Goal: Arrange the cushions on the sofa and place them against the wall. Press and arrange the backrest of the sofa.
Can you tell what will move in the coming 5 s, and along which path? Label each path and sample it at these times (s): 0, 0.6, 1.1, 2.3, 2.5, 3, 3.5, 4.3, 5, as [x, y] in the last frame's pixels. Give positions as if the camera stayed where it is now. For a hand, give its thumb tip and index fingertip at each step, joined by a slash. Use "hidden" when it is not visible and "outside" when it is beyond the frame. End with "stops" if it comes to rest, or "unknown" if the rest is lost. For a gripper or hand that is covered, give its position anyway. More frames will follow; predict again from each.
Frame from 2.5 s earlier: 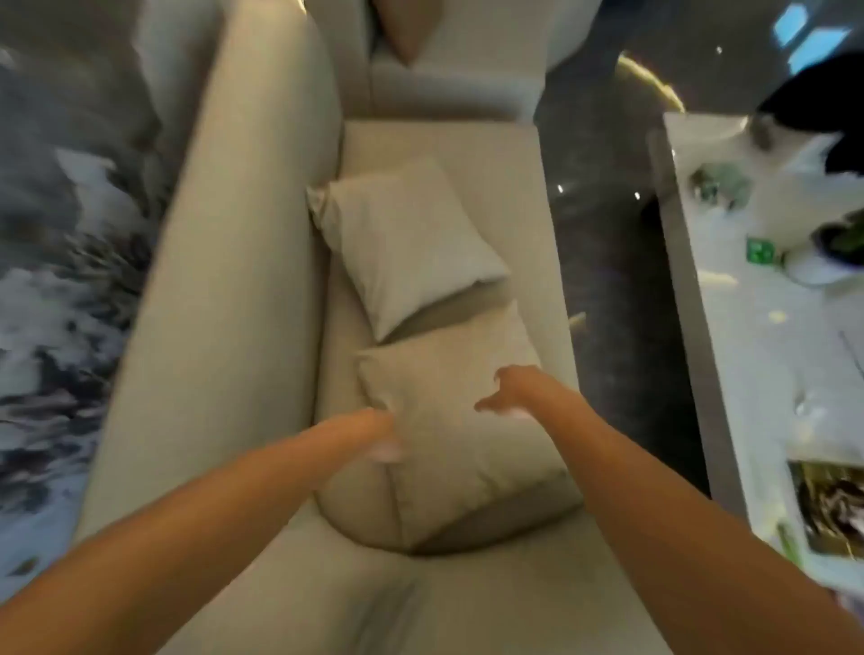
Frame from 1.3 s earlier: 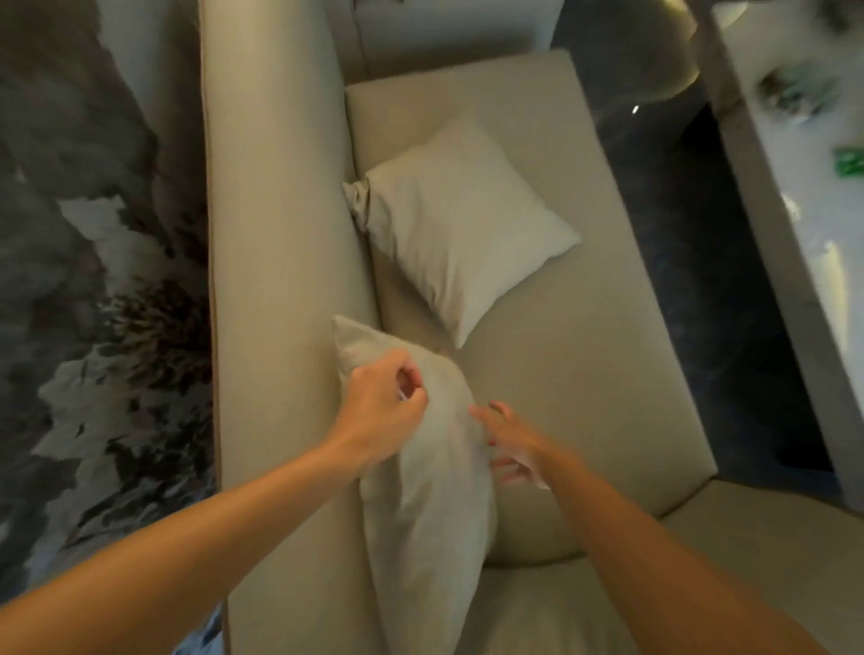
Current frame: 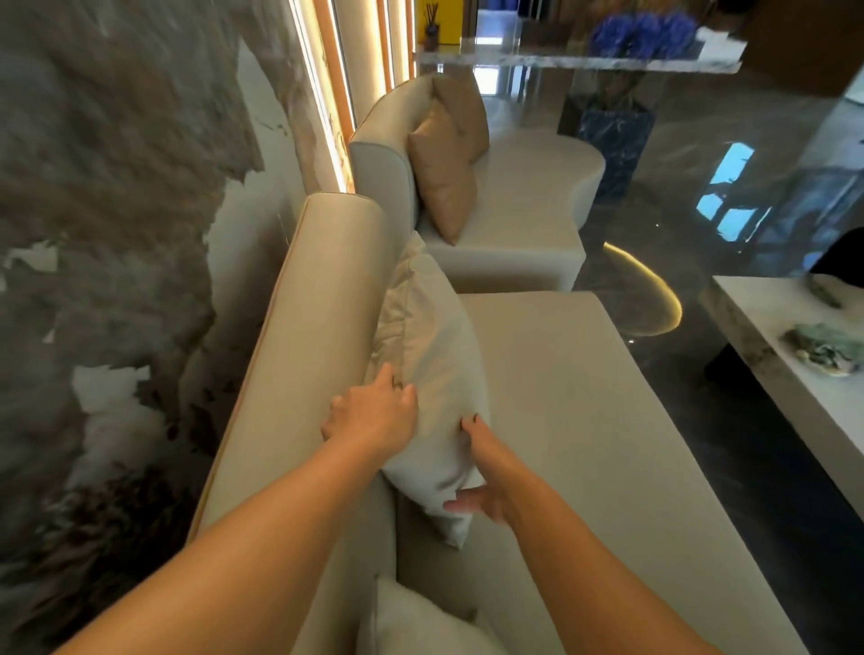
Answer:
beige square cushion: [432, 378] [425, 428] stops
beige curved sofa: [527, 473] [527, 473] outside outside outside [517, 634] outside outside outside
left hand: [409, 384]/[388, 371] outside unknown
right hand: [461, 416]/[472, 426] outside unknown

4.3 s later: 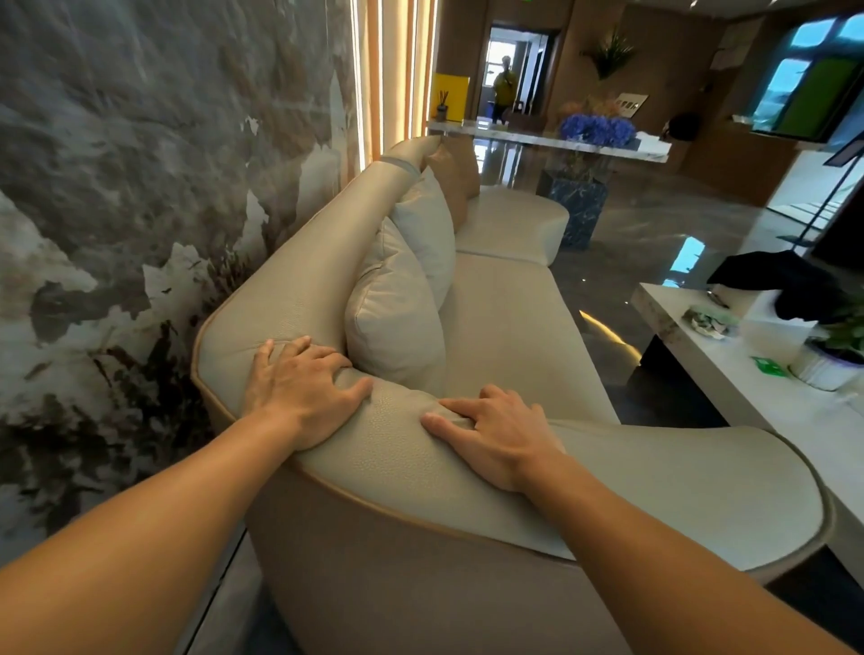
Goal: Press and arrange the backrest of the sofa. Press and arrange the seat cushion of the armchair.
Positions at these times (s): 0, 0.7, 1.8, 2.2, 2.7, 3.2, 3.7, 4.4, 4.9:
beige curved sofa: [473, 378] [459, 348] outside stops
left hand: [371, 377]/[354, 362] [360, 343]/[348, 342] unknown
right hand: [427, 410]/[431, 395] [410, 362]/[403, 360] unknown

